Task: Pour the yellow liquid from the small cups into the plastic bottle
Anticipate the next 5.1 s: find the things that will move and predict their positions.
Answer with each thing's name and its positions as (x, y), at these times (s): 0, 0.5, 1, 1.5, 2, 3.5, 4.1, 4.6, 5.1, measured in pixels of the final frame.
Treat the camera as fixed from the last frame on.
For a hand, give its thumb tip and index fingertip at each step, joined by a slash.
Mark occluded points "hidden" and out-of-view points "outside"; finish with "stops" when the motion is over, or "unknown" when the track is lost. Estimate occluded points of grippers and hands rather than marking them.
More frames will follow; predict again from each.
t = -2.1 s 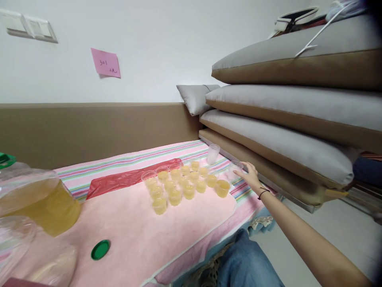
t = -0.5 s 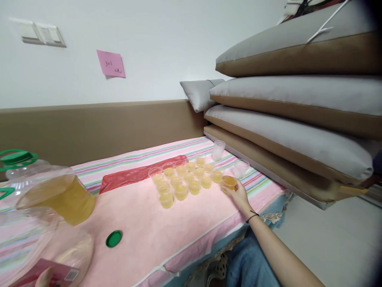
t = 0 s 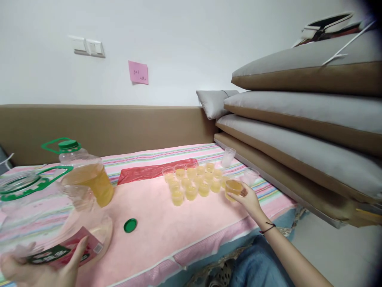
large clear plastic bottle with green handle: hidden (61, 232) (70, 232) (78, 230) (71, 233) (37, 247) (55, 231) (61, 224) (59, 227)
small clear plastic cup: (233, 190) (183, 183) (105, 174) (84, 167) (83, 158) (86, 161) (87, 173) (83, 175) (89, 173)
right hand: (227, 193)/(232, 182) (171, 195)/(173, 172) (77, 187)/(86, 163) (45, 183)/(61, 160) (46, 173)/(61, 151) (42, 173)/(61, 148) (52, 186)/(64, 162) (50, 188)/(58, 166) (60, 188)/(66, 166)

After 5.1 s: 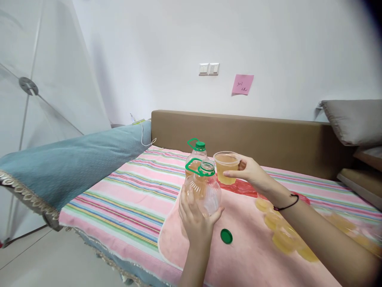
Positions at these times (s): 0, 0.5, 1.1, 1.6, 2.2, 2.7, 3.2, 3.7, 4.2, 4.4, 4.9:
small clear plastic cup: (227, 167) (226, 168) (226, 167) (226, 166) (226, 164) (225, 162) (223, 160) (222, 160) (222, 157) stops

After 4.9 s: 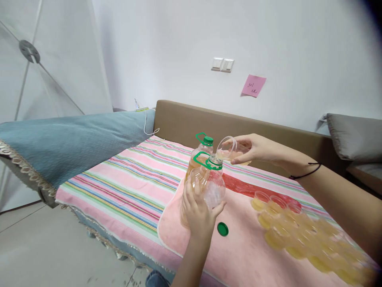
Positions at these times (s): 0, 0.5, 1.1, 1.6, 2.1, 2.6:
small clear plastic cup: (232, 151) (231, 149) (225, 145) (219, 145) stops
right hand: (231, 162)/(221, 150) (230, 161)/(219, 149) (227, 158)/(216, 147) (224, 158)/(213, 148) (225, 158)/(211, 147) (227, 152)/(212, 145)

